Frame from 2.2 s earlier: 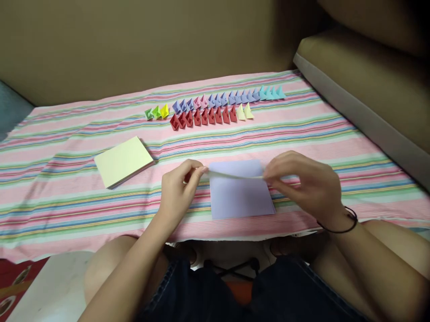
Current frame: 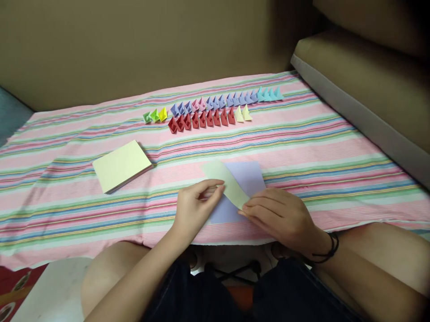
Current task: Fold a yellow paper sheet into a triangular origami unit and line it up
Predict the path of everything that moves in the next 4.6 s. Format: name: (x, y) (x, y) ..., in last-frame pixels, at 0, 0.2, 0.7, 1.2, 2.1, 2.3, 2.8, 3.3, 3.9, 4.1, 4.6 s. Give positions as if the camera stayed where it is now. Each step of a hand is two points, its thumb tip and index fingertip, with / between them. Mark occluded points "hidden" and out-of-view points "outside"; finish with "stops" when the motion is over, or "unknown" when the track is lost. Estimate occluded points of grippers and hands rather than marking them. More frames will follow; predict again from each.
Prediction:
pale yellow paper sheet: (230, 185) (230, 189) (241, 191) (232, 186) (253, 182) (247, 178) (239, 196) (229, 209) (233, 219) (237, 213) (247, 185)
left hand: (223, 188)/(224, 184) (223, 185)/(222, 182) (238, 195)/(236, 175) (215, 180)/(223, 177) (239, 203)/(233, 185) (225, 195)/(229, 187) (233, 202)/(240, 197) (224, 192)/(224, 198) (231, 200)/(236, 205) (223, 198)/(226, 205) (212, 175)/(216, 177)
right hand: (247, 213)/(245, 216) (251, 201)/(255, 202) (243, 200)/(256, 205) (256, 186)/(258, 193) (245, 199)/(245, 184) (250, 198)/(259, 160) (247, 196)/(241, 196) (263, 183)/(258, 181) (240, 202)/(238, 206) (249, 195)/(247, 200) (265, 173)/(263, 178)

